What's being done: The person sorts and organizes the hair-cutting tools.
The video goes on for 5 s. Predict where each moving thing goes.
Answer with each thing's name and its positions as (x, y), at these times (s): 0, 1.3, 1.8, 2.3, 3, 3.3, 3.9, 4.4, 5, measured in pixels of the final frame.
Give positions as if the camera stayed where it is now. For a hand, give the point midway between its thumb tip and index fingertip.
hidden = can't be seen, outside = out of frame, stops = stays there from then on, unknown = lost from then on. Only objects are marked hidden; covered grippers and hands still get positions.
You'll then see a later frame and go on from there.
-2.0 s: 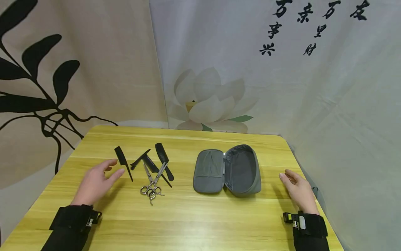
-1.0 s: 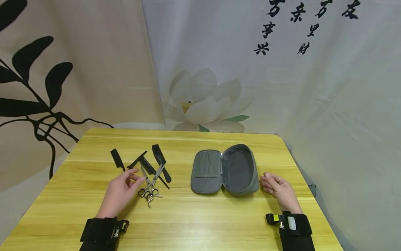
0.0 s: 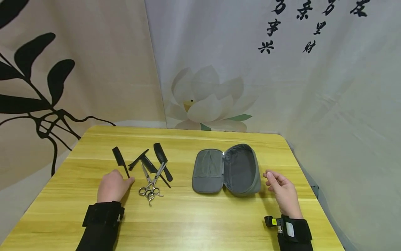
black tail comb: (121, 161) (123, 162) (124, 154) (149, 147) (166, 142) (173, 147) (187, 154) (200, 161) (215, 172)
left hand: (126, 182) (123, 187) (124, 177) (147, 177) (160, 180) (165, 181) (176, 188) (184, 194) (195, 201)
right hand: (264, 172) (262, 173) (264, 173) (272, 171) (274, 169) (267, 169) (246, 172) (229, 177) (207, 192)

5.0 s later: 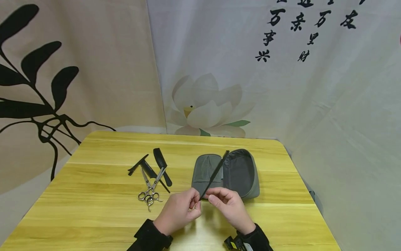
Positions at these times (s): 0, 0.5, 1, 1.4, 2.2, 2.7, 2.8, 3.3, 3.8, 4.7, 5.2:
black tail comb: (214, 175) (218, 178) (214, 177) (198, 179) (190, 188) (193, 186) (197, 183) (203, 179) (200, 181) (203, 179) (200, 181)
left hand: (195, 205) (200, 206) (200, 196) (195, 186) (189, 185) (182, 181) (182, 181) (181, 182) (184, 185) (189, 184) (194, 181)

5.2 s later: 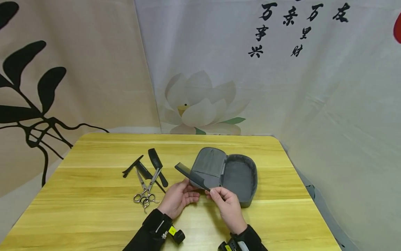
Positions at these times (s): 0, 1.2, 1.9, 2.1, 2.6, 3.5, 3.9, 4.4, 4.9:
black tail comb: (196, 181) (222, 171) (226, 172) (225, 170) (221, 170) (220, 171) stops
gray zippered case: (224, 176) (209, 174) (203, 171) (203, 172) (206, 173) stops
left hand: (190, 181) (188, 193) stops
right hand: (207, 192) (226, 178) (238, 175) (236, 177) (232, 178) (230, 184) stops

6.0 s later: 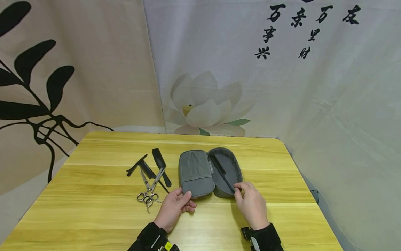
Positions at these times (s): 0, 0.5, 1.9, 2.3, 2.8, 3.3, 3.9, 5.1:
left hand: (190, 192) (190, 191) (182, 186) stops

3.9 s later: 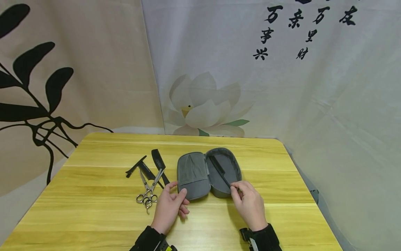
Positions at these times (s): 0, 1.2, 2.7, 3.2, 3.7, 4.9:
wide black handled comb: (160, 167) (161, 165) (174, 169) (170, 164) (168, 158) (177, 170)
left hand: (180, 184) (169, 181) (166, 185) (163, 182) (165, 177) (189, 189)

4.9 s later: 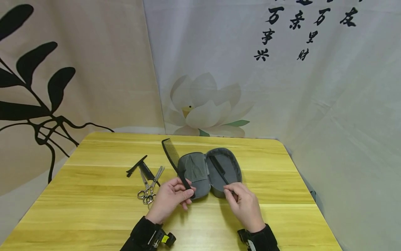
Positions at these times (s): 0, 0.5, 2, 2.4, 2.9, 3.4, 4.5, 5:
wide black handled comb: (178, 169) (182, 183) (196, 185) (214, 170) (218, 169) (233, 164) (231, 174) (231, 173)
left hand: (189, 188) (202, 198) (195, 191) (177, 177) (174, 179) (182, 186) stops
right hand: (222, 190) (213, 199) (210, 205) (218, 193) (220, 193) (229, 184) (233, 180) (232, 181)

